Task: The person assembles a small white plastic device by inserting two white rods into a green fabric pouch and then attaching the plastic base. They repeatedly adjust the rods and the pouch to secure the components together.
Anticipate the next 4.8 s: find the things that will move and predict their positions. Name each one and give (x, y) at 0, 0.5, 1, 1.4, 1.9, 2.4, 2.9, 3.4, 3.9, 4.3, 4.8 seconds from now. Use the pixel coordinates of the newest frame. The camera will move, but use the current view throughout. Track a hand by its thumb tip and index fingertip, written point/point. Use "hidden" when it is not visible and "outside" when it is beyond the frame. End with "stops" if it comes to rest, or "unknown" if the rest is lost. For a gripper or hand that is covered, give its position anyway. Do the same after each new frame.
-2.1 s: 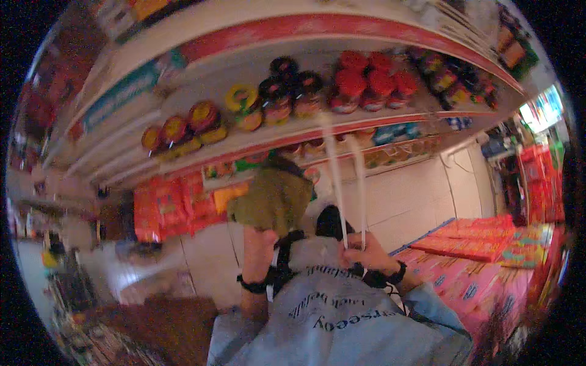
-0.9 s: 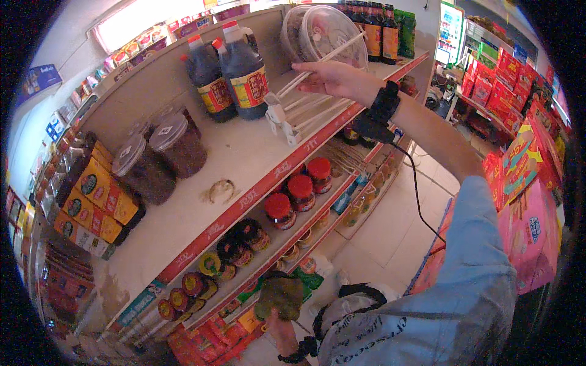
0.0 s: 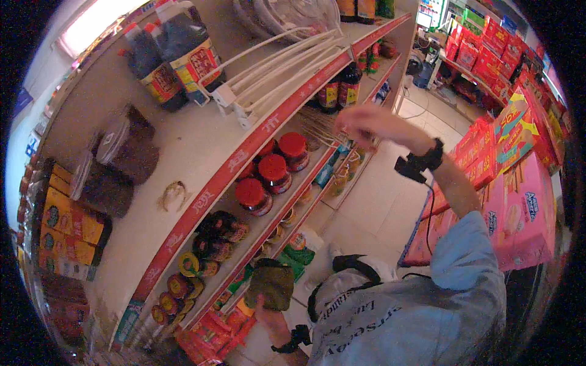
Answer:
olive green cloth: (271, 285) (279, 293) (290, 282) (294, 294) (295, 291) (297, 291) (300, 296) (296, 285) (296, 275) (297, 272) (297, 262)
white double-prong shelf hook: hidden hidden hidden hidden hidden hidden hidden hidden (334, 120) (346, 140) (349, 201)
left hand: (259, 296)/(257, 284) (272, 309)/(266, 300) (273, 296)/(272, 284) (281, 309)/(278, 298) (283, 307)/(279, 295) (290, 311)/(283, 303) (290, 313)/(286, 303) (285, 300)/(280, 290) (279, 287)/(279, 276) (283, 292)/(280, 282) (280, 287)/(278, 270)
right hand: (345, 120)/(341, 132) (357, 139)/(357, 143) (301, 114)/(298, 108) unknown

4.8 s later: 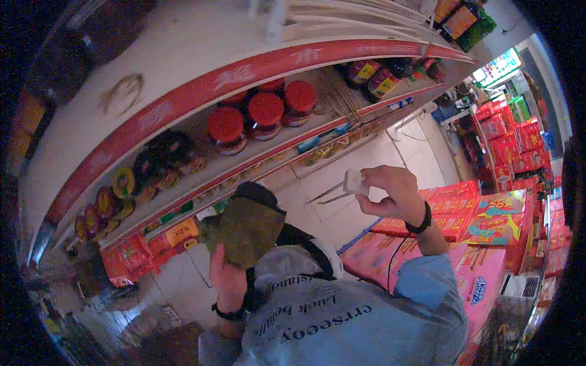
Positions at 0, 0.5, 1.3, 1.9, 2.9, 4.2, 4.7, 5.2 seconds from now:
olive green cloth: (245, 228) (213, 255) (195, 271) (206, 259) (214, 251) (219, 272) (208, 266) (213, 272)
white double-prong shelf hook: (335, 192) (264, 257) (242, 283) (256, 258) (252, 251) (250, 255) (247, 269) (249, 258)
left hand: (216, 249)/(221, 227) (216, 291)/(209, 266) (234, 294)/(218, 275) (246, 270)/(218, 249) (213, 286)/(218, 249) (243, 287)/(238, 261) (243, 284)/(232, 265) (245, 284)/(231, 267)
right hand: (359, 194)/(365, 181) (285, 261)/(295, 259) (258, 283)/(256, 276) (263, 272)/(264, 238) (250, 260)/(256, 234) (249, 263)/(255, 236) (250, 276)/(249, 251) (250, 268)/(251, 241)

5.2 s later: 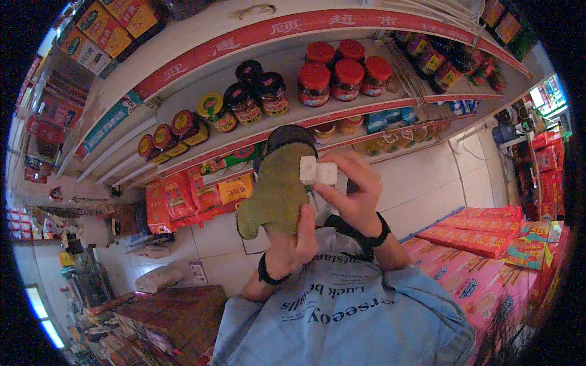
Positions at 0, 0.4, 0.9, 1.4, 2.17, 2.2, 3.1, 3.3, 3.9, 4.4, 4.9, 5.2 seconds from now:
olive green cloth: (277, 189) (284, 192) (279, 194) (271, 196) (250, 207) (247, 205) (213, 313) (222, 311) (226, 252) (230, 221) (204, 210) (212, 200)
white double-prong shelf hook: (318, 175) (325, 174) (365, 179) (364, 167) (380, 168) (380, 166) (375, 178) (363, 180) (310, 202) (271, 218) (246, 215) (249, 198)
left hand: (303, 211)/(296, 187) (311, 215)/(308, 192) (296, 214)/(295, 197) (290, 218)/(282, 198) (254, 213)/(254, 199) (251, 214)/(252, 200) (196, 324)/(198, 318) (205, 321)/(208, 314) (209, 264)/(211, 251) (258, 261)/(248, 238) (213, 231)/(213, 210) (212, 229)/(199, 213)
right hand: (316, 185)/(324, 158) (324, 178)/(331, 152) (395, 132)/(371, 119) (406, 118)/(372, 102) (409, 157)/(415, 132) (411, 156)/(417, 133) (411, 129)/(417, 109) (394, 134)/(404, 111) (339, 174)/(325, 147) (274, 231)/(274, 196) (246, 223)/(245, 198) (254, 194)/(251, 165)

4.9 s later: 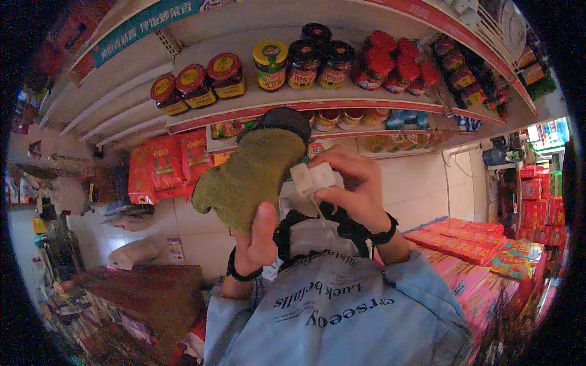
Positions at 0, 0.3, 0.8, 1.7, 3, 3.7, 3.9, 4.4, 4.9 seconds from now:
olive green cloth: (252, 174) (243, 167) (265, 169) (288, 177) (312, 189) (267, 179) (269, 177) (268, 170) (265, 174)
white double-prong shelf hook: (313, 187) (321, 166) (326, 165) (334, 162) (358, 150) (341, 163) (338, 162) (332, 163) (332, 148)
left hand: (263, 203)/(264, 177) (238, 202)/(224, 181) (280, 191)/(276, 168) (330, 194)/(326, 165) (353, 210)/(346, 189) (283, 192)/(284, 177) (284, 190)/(284, 174) (278, 185)/(278, 169) (265, 185)/(262, 173)
right hand: (312, 196)/(314, 166) (336, 162)/(324, 129) (342, 157)/(334, 121) (340, 148)/(341, 118) (384, 132)/(374, 113) (395, 120)/(360, 106) (389, 117)/(356, 108) (383, 114)/(346, 108) (383, 114)/(345, 101)

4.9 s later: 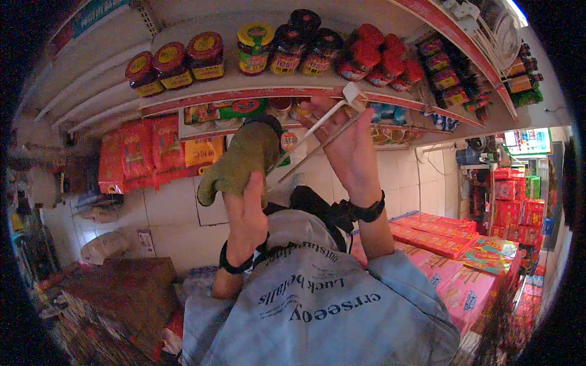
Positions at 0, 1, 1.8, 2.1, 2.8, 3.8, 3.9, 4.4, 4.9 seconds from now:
olive green cloth: (243, 160) (235, 169) (237, 170) (239, 170) (239, 178) (247, 154) (245, 149) (255, 152) (248, 154)
white double-prong shelf hook: (316, 135) (317, 162) (320, 176) (317, 183) (302, 171) (333, 165) (335, 170) (338, 165) (345, 136)
left hand: (243, 171)/(239, 159) (241, 179)/(242, 163) (231, 198)/(230, 175) (224, 193)/(226, 171) (277, 211)/(270, 183) (270, 172)/(267, 155) (265, 166)/(264, 152) (275, 174)/(275, 161) (211, 165)/(219, 144)
right hand: (372, 104)/(333, 88) (389, 114)/(337, 110) (306, 192)/(324, 143) (297, 208)/(317, 156) (290, 182)/(305, 120) (284, 162)/(284, 114) (284, 166)/(284, 118) (289, 150)/(295, 104) (352, 110)/(353, 94)

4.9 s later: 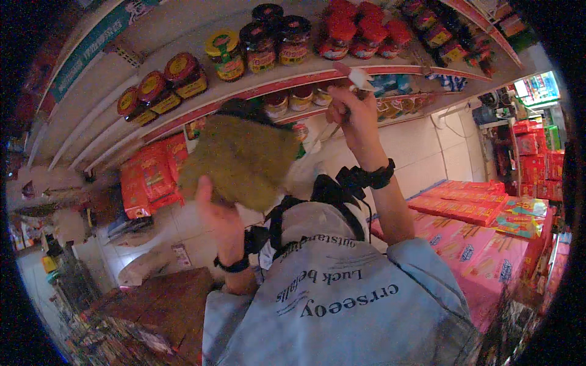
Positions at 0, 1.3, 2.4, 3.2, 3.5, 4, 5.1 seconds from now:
olive green cloth: (240, 157) (221, 173) (249, 161) (240, 174) (248, 169) (266, 161) (267, 151)
white double-prong shelf hook: (336, 117) (342, 137) (310, 155) (341, 127) (335, 137) (314, 117) (332, 142)
left hand: (206, 176)/(212, 154) (202, 212)/(203, 186) (243, 186)/(245, 156) (218, 224)/(226, 185) (236, 228)/(246, 185) (270, 187)/(252, 164) (302, 182)/(293, 153)
right hand: (335, 89)/(334, 72) (318, 131)/(331, 80) (296, 148)/(284, 99) (324, 120)/(328, 72) (308, 125)/(319, 68) (310, 119)/(312, 71) (313, 139)/(314, 82)

